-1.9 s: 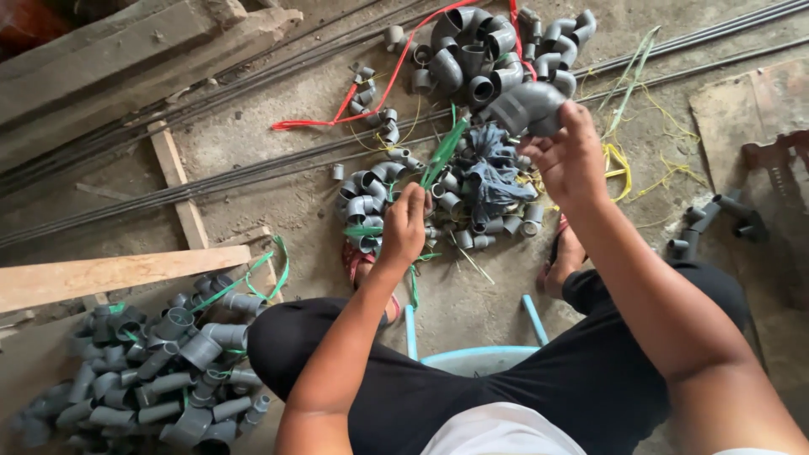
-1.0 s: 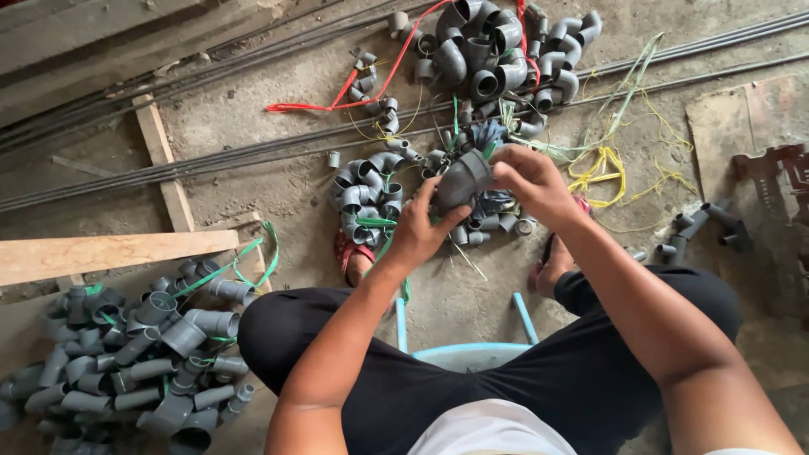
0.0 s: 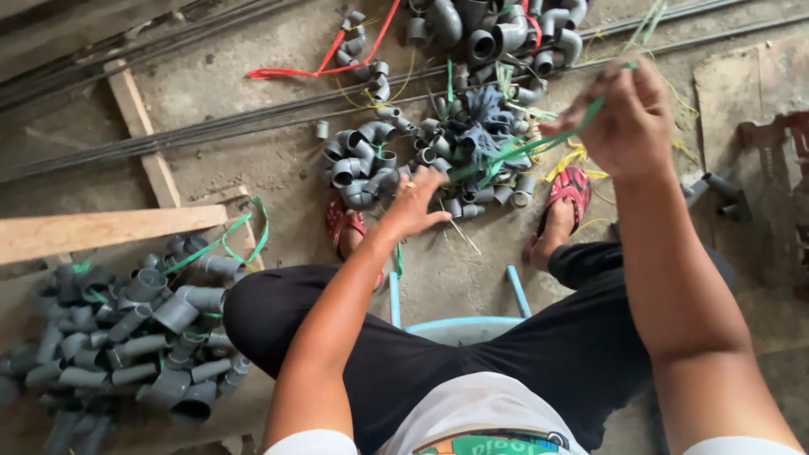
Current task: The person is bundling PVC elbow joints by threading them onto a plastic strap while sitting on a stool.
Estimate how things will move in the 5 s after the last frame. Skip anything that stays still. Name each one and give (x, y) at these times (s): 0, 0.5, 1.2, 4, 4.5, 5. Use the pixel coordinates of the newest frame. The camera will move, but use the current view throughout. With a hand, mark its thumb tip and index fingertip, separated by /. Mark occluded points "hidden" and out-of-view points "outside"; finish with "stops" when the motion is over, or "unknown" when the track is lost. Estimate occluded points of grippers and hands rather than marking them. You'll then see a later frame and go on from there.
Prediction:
large grey PVC elbow: hidden hidden hidden (794, 142) (712, 201) (556, 32)
green strap strung with grey PVC elbows: (360, 164) (375, 156) (374, 159) (600, 193) (559, 222) (430, 102)
left hand: (448, 217)/(448, 180) (422, 172)/(411, 180) (448, 178)/(433, 142) (498, 245)/(502, 203) (476, 276)/(470, 231) (326, 179)/(305, 165)
right hand: (618, 83)/(598, 86) (627, 74)/(629, 78) (460, 169)/(450, 163) unknown

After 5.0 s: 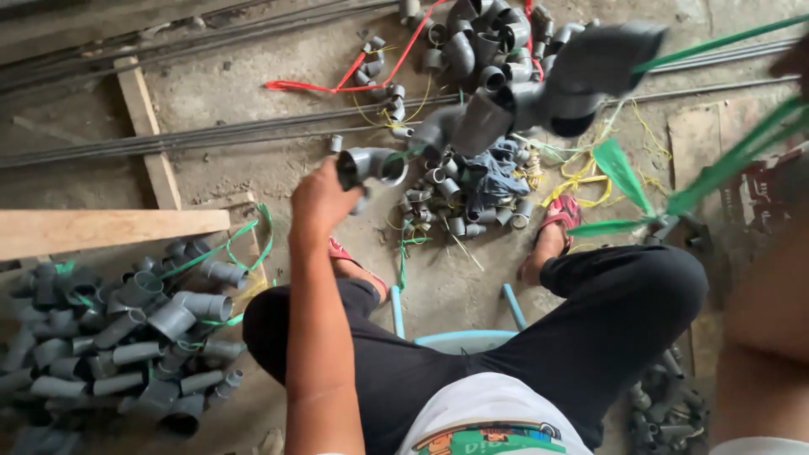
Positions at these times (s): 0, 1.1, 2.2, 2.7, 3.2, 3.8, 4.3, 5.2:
green strap strung with grey PVC elbows: (474, 124) (443, 153) (424, 110) (412, 124) (409, 139) (442, 163) (461, 172) (433, 165)
grey PVC tee fitting: hidden hidden (492, 91) (453, 153) (435, 181) (421, 123) (475, 177) (485, 165)
blue-grey cloth rag: (494, 171) (494, 171) (494, 171) (494, 171) (493, 161) (644, 140) (593, 149) (520, 165)
left hand: (364, 188)/(341, 174) (435, 194)/(410, 134) (429, 125)/(438, 132) (455, 156)/(422, 141) (441, 187)/(413, 157) (429, 140)/(389, 99) (487, 184)/(453, 151) (491, 166)/(472, 152)
right hand: (784, 49)/(756, 66) (486, 103)/(461, 106) (488, 101)/(500, 95) (471, 138)/(452, 139) (508, 175)/(512, 161) (680, 122)/(683, 119) (621, 142)/(619, 145) (500, 182)/(501, 138)

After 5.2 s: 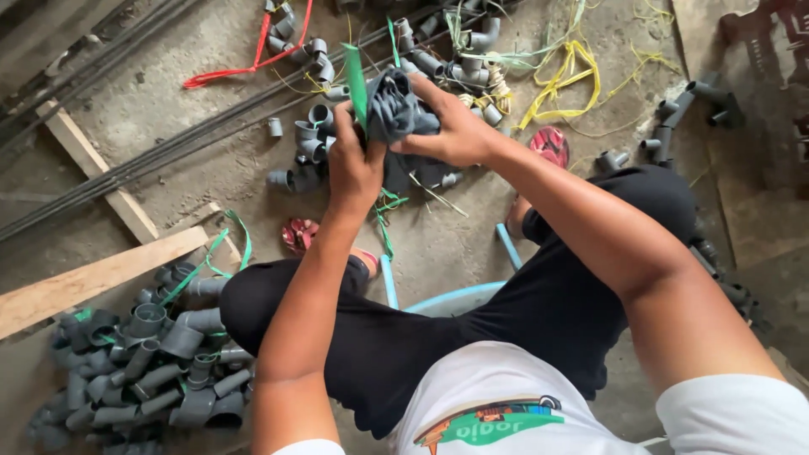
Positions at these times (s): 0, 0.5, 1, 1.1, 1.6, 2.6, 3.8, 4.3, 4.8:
green strap strung with grey PVC elbows: (316, 145) (356, 119) (315, 135) (313, 135) (332, 141) (323, 147) (323, 151) (314, 161) (320, 148)
grey PVC tee fitting: (379, 126) (368, 127) (350, 155) (349, 158) (390, 159) (391, 166) (414, 147) (420, 149) (422, 138)
blue-grey cloth rag: (407, 120) (418, 130) (390, 128) (389, 132) (409, 103) (393, 112) (449, 99) (446, 106) (454, 100)
left hand: (383, 127)/(363, 114) (379, 134)/(343, 116) (347, 139)/(355, 131) (354, 140)/(360, 140) (414, 173)/(367, 127) (368, 146)/(397, 174) (400, 162)/(400, 163) (449, 195)/(411, 127) (424, 181)/(421, 134)
right hand: (395, 144)/(387, 88) (377, 138)/(390, 126) (367, 155)/(384, 114) (366, 162)/(369, 121) (389, 108)/(393, 122) (394, 133)/(397, 119) (416, 111)/(427, 114) (416, 121)/(435, 129) (423, 115)/(440, 121)

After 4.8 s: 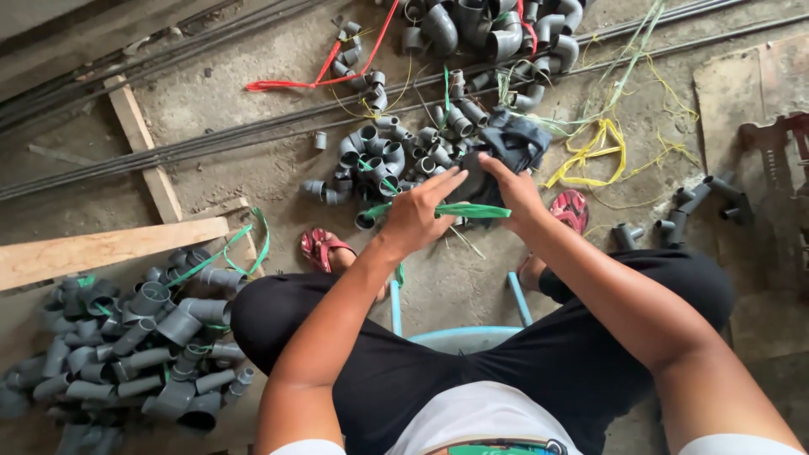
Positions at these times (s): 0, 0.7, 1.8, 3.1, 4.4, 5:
green strap strung with grey PVC elbows: (373, 167) (368, 164) (356, 167) (362, 170) (360, 168) (355, 174)
grey PVC tee fitting: (468, 177) (428, 177) (420, 171) (435, 180) (441, 180) (429, 197)
blue-grey cloth rag: (509, 149) (521, 137) (514, 139) (472, 162) (471, 226) (479, 219)
left hand: (460, 216)/(467, 174) (424, 171)/(422, 162) (414, 154)/(419, 165) (432, 155)/(434, 167) (417, 169)/(426, 168) (423, 160)/(417, 177)
right hand: (475, 157)/(485, 166) (507, 148)/(524, 111) (521, 158)/(514, 148) (469, 196)/(450, 187) (454, 192)/(456, 182) (442, 231)/(448, 222)

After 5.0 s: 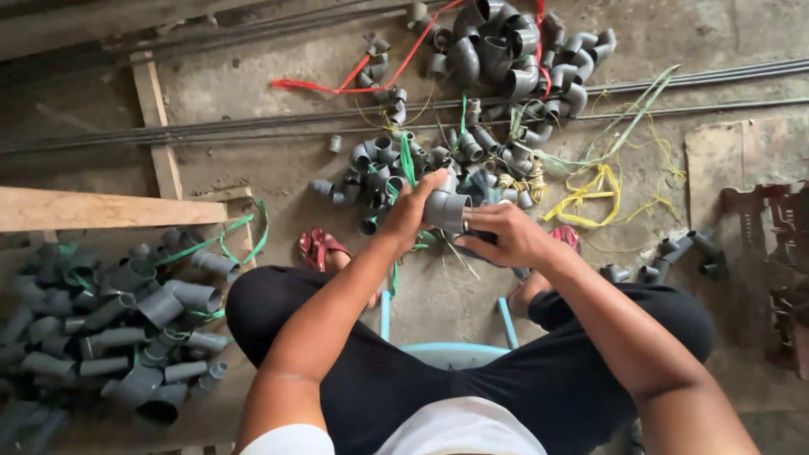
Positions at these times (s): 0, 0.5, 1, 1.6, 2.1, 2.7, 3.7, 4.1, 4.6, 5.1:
grey PVC tee fitting: (445, 206) (437, 184) (445, 202) (441, 183) (435, 203) (458, 195) (430, 202) (439, 225) (441, 185) (449, 183)
blue-grey cloth rag: (496, 230) (513, 215) (511, 240) (486, 281) (516, 215) (497, 250) (537, 174) (504, 241) (513, 194) (483, 166)
left hand: (446, 169)/(434, 187) (428, 158)/(427, 179) (453, 180)/(443, 195) (446, 177)/(436, 152) (438, 177)/(431, 189) (466, 215)/(458, 177) (435, 176)/(438, 203) (440, 196)/(436, 211) (438, 179)/(430, 200) (444, 179)/(441, 196)
right hand: (458, 236)/(465, 230) (497, 183)/(497, 172) (461, 244)/(467, 239) (474, 230)/(446, 196) (458, 246)/(447, 227) (469, 201)/(466, 205) (518, 188)/(512, 168) (476, 223)/(463, 208) (519, 149)/(507, 149) (500, 142)/(504, 136)

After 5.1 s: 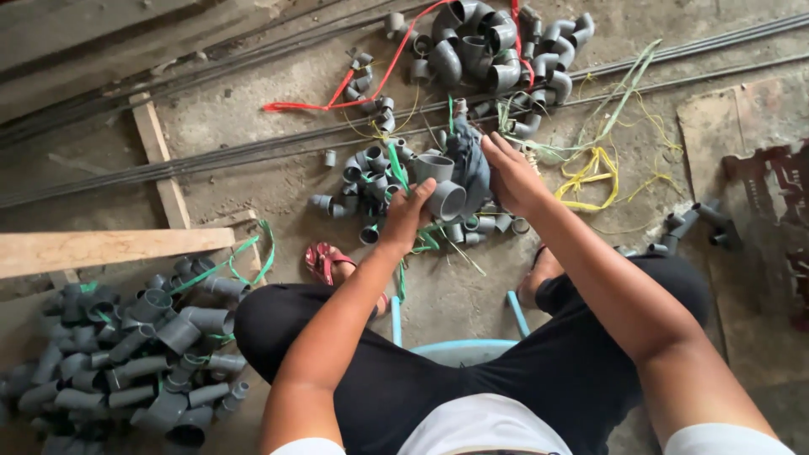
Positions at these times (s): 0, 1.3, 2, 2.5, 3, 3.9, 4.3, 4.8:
grey PVC tee fitting: (439, 185) (418, 180) (417, 174) (421, 176) (437, 186) (436, 178) (435, 193) (451, 187)
blue-grey cloth rag: (470, 164) (459, 176) (484, 175) (472, 182) (497, 184) (484, 250) (494, 206) (494, 241)
left hand: (433, 182)/(433, 198) (400, 167)/(411, 197) (405, 166)/(406, 197) (421, 165)/(421, 190) (442, 182)/(433, 203) (443, 187)/(434, 182) (429, 182)/(431, 205) (455, 212)/(440, 176)
right hand: (482, 139)/(487, 133) (483, 180)/(480, 139) (483, 158)/(490, 143) (449, 226)/(441, 208) (450, 232)/(459, 222) (460, 208)/(447, 197) (436, 226)/(444, 220) (467, 192)/(469, 202)

